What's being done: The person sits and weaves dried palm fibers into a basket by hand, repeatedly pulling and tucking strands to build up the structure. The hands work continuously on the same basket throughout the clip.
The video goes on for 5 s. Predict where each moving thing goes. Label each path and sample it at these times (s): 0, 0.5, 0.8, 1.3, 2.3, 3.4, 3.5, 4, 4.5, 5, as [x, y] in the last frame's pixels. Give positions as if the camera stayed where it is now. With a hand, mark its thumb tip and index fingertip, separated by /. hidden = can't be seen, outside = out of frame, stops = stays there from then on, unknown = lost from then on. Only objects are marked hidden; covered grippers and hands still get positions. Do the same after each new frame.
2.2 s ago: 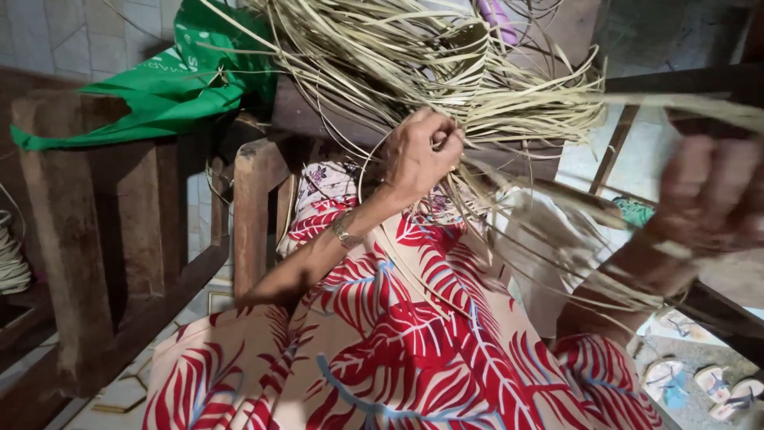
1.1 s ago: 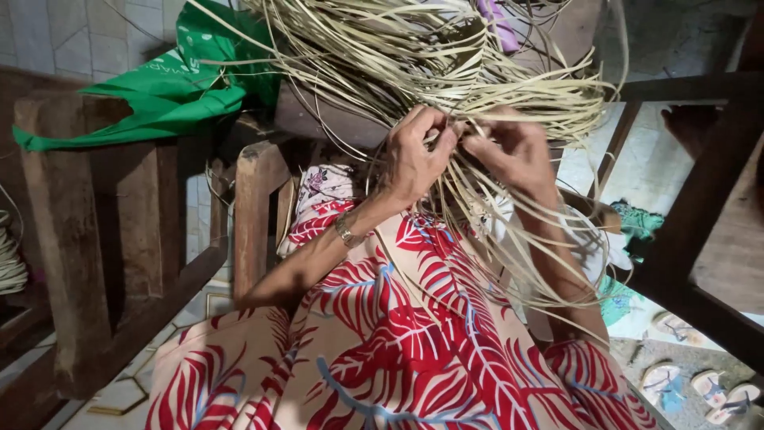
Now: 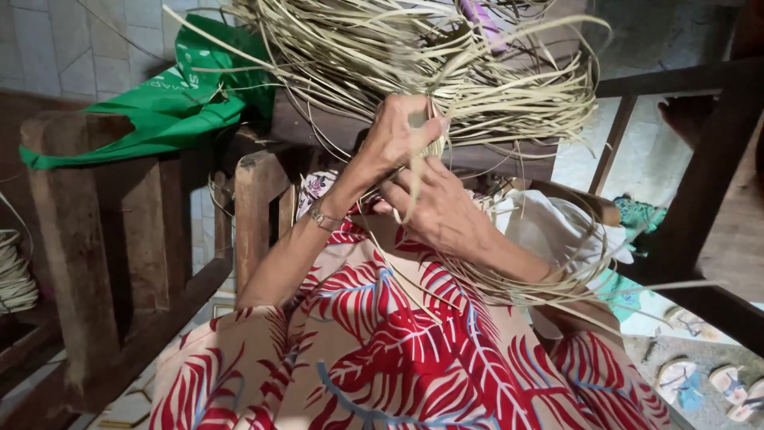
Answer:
partly woven palm fiber basket: [434, 79] [441, 80] [440, 80] [433, 84] [440, 88] [445, 94] [445, 93] [446, 98] [443, 94] [441, 93]
left hand: [444, 124]/[434, 135] [438, 125]/[426, 135] [437, 127]/[425, 137] [428, 133]/[417, 137] [433, 139]/[433, 142] [441, 140]/[446, 146] [441, 137]/[443, 144] [439, 154]/[445, 154] [440, 148]/[442, 150] [442, 141]/[438, 146]
right hand: [383, 209]/[385, 192] [380, 215]/[383, 208] [374, 219]/[377, 215] [408, 220]/[399, 201] [443, 162]/[450, 155] [454, 157]/[454, 144] [456, 170]/[457, 150] [455, 144]/[456, 144] [464, 145]/[464, 138] [495, 187]/[466, 179]

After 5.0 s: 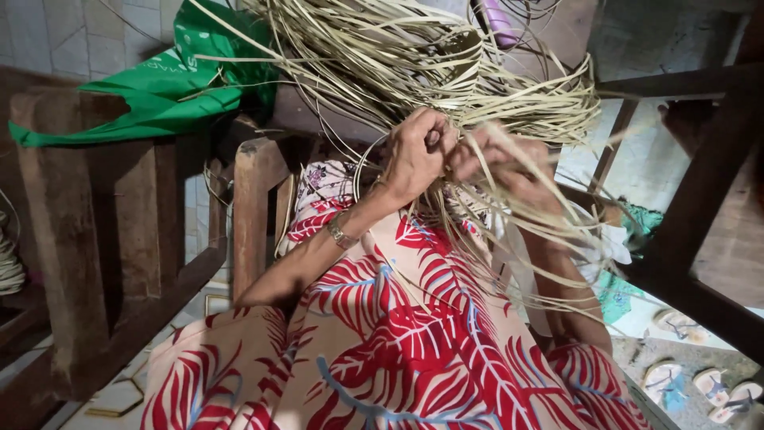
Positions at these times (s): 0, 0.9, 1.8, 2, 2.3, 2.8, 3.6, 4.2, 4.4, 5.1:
left hand: [448, 133]/[444, 138] [449, 139]/[452, 139] [450, 129]/[454, 134] [448, 123]/[441, 135] [452, 125]/[442, 134] [452, 125]/[442, 131] [452, 125]/[443, 133] [444, 134]/[438, 140] [431, 136]/[430, 141] [446, 140]/[446, 142]
right hand: [503, 181]/[474, 173] [459, 143]/[460, 124] [532, 168]/[534, 165] [623, 159]/[644, 109] [450, 177]/[452, 176] [402, 206]/[402, 197] [398, 217]/[392, 212] [484, 148]/[481, 138] [467, 142]/[463, 129] [457, 165]/[469, 164]

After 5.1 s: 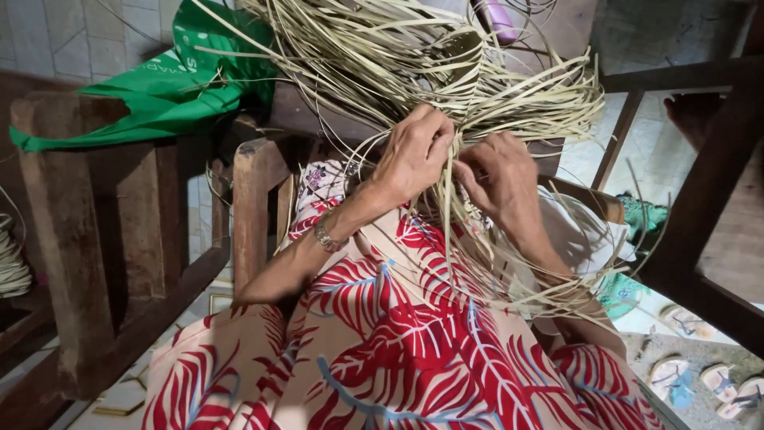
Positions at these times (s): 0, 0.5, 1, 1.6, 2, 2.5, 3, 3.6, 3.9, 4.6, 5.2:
partly woven palm fiber basket: [454, 84] [458, 83] [449, 79] [457, 92] [426, 73] [426, 75] [432, 77] [432, 71] [429, 70] [434, 85] [444, 79]
left hand: [446, 139]/[445, 141] [454, 145]/[444, 142] [444, 126]/[444, 134] [452, 146]/[457, 147] [420, 125]/[421, 126] [419, 125]/[420, 128] [425, 126]/[418, 135] [421, 126]/[403, 139] [421, 129]/[402, 142] [436, 137]/[430, 137] [432, 135]/[438, 124]
right hand: [457, 164]/[468, 163] [471, 137]/[464, 141] [460, 160]/[462, 152] [474, 134]/[470, 139] [470, 129]/[462, 121] [449, 125]/[443, 117] [514, 146]/[509, 127] outside/[505, 0] outside [598, 115]/[554, 116] [450, 125]/[449, 116]

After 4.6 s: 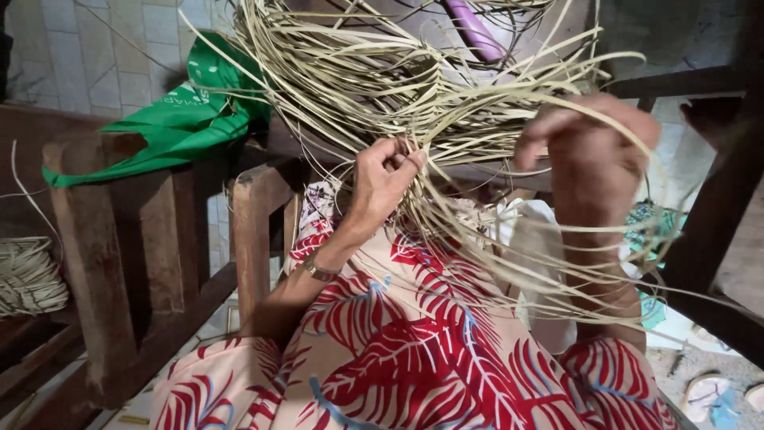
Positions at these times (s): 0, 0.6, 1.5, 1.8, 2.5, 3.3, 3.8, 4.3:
left hand: [420, 160]/[415, 159] [415, 158]/[419, 148] [421, 141]/[411, 158] [424, 149]/[413, 155] [428, 154]/[421, 156] [409, 153]/[404, 156] [406, 149]/[417, 152] [420, 151]/[421, 157]
right hand: [554, 145]/[519, 144] [425, 152]/[425, 142] [420, 195]/[415, 184] [363, 237]/[376, 223] [353, 252]/[365, 245] [462, 166]/[459, 157] [421, 153]/[420, 142] [435, 173]/[442, 175]

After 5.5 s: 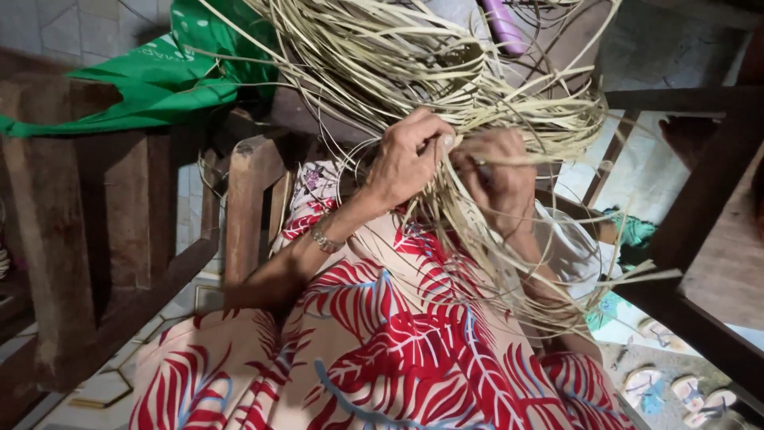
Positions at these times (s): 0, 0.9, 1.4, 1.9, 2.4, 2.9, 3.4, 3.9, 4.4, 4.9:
left hand: [448, 140]/[449, 144] [451, 143]/[455, 145] [452, 139]/[454, 146] [453, 142]/[446, 153] [456, 143]/[454, 133] [451, 140]/[460, 134] [458, 125]/[453, 131] [463, 135]/[449, 143] [438, 139]/[432, 144] [431, 139]/[444, 138]
right hand: [461, 163]/[461, 151] [472, 151]/[474, 147] [476, 153]/[470, 148] [706, 127]/[683, 159] [465, 138]/[462, 128] [469, 140]/[471, 135] [646, 240]/[648, 255] [507, 265]/[520, 255] [523, 202]/[516, 202] [459, 143]/[458, 135]

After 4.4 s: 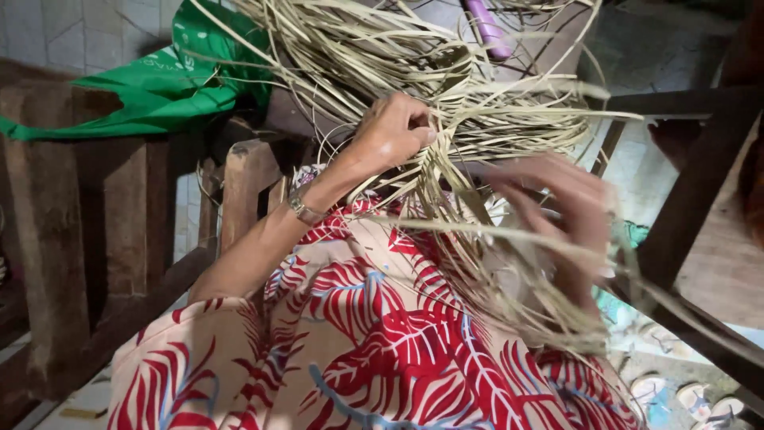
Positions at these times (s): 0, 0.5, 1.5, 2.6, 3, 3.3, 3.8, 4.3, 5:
partly woven palm fiber basket: [444, 91] [446, 86] [458, 102] [462, 106] [455, 101] stops
left hand: [431, 140]/[426, 144] [424, 139]/[437, 138] [445, 161]/[448, 154] [450, 159]/[455, 160] [451, 150]/[452, 155] [450, 140]/[444, 153] [447, 143]/[439, 152] [451, 143]/[447, 150] [450, 145]/[451, 139]
right hand: [512, 193]/[505, 194] [452, 143]/[451, 134] [469, 144]/[465, 150] [482, 140]/[467, 148] [475, 139]/[478, 133] [473, 153]/[475, 151] [475, 143]/[477, 148] [498, 184]/[481, 161] [461, 143]/[459, 133]

